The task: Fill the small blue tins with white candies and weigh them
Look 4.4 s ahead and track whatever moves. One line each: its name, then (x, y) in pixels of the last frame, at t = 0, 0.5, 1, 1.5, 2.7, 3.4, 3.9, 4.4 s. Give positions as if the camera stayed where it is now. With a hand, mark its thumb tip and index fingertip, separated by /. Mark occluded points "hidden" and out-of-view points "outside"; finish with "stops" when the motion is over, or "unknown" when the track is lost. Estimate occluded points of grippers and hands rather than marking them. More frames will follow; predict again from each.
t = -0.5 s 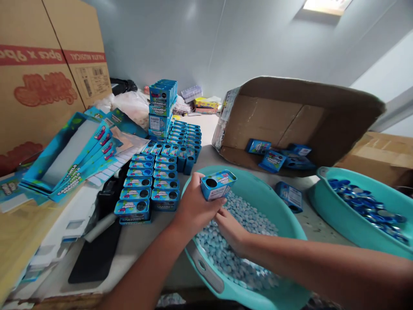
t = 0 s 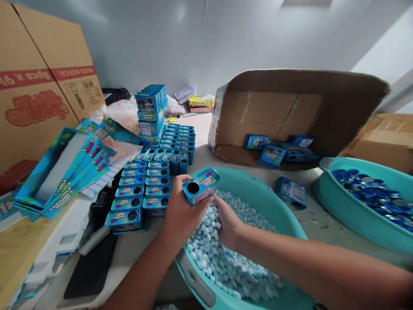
small blue candy tin: (201, 186) (220, 202) (216, 206) (215, 209) (212, 203) (207, 199) stops
handful of white candies: (212, 217) (237, 180) (230, 179) (227, 185) (217, 193) (219, 190) (211, 189) (208, 186)
left hand: (210, 195)/(192, 181) (221, 217)/(208, 196) (212, 219)/(211, 202) (211, 218)/(212, 203) (211, 213)/(211, 193) (210, 207)/(207, 184) (204, 204)/(207, 183) (205, 203)/(206, 182)
right hand: (204, 190)/(189, 201) (237, 165)/(236, 168) (234, 152)/(234, 160) (231, 157)/(227, 169) (227, 165)/(214, 172) (229, 171)/(220, 177) (216, 185)/(213, 193) (210, 186)/(210, 193)

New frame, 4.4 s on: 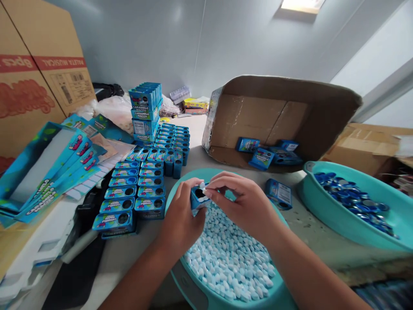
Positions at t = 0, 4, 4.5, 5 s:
small blue candy tin: (199, 197) (194, 186) (199, 190) (201, 192)
left hand: (199, 204)/(201, 183) (198, 199)/(189, 179) (199, 202)/(195, 183) (203, 202)/(200, 184)

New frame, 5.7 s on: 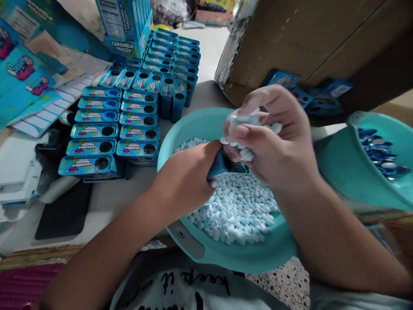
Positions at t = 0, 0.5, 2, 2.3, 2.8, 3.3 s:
small blue candy tin: (226, 165) (221, 164) (231, 162) (232, 163) (232, 169) (225, 153)
handful of white candies: (248, 135) (240, 140) (242, 150) (246, 151) (243, 162) (241, 147)
left hand: (208, 174)/(220, 154) (205, 170)/(214, 154) (216, 174)/(235, 146) (217, 175)/(236, 149) (216, 176)/(234, 158) (213, 166)/(222, 134)
right hand: (226, 127)/(248, 118) (244, 117)/(262, 113) (307, 106)/(327, 95) (294, 100)/(308, 95) (273, 114)/(268, 106) (275, 100)/(268, 97)

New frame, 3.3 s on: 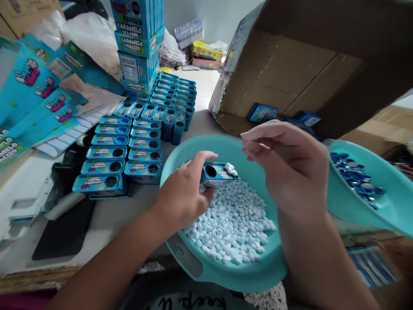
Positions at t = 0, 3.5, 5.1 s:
left hand: (208, 185)/(215, 159) (207, 189)/(221, 171) (209, 194)/(213, 172)

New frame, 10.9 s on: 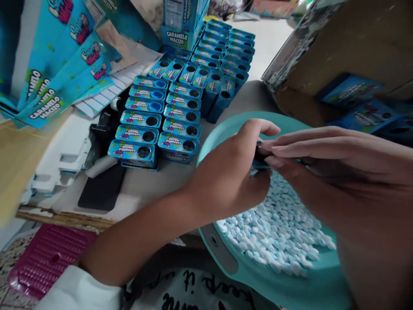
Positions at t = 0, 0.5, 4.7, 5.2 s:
small blue candy tin: (265, 157) (280, 141) (170, 167) (170, 167)
left hand: (264, 165)/(281, 139) (277, 155)/(264, 99) unknown
right hand: (270, 158)/(268, 159) (282, 141)/(292, 124) (314, 159)/(323, 148) outside/(395, 131)

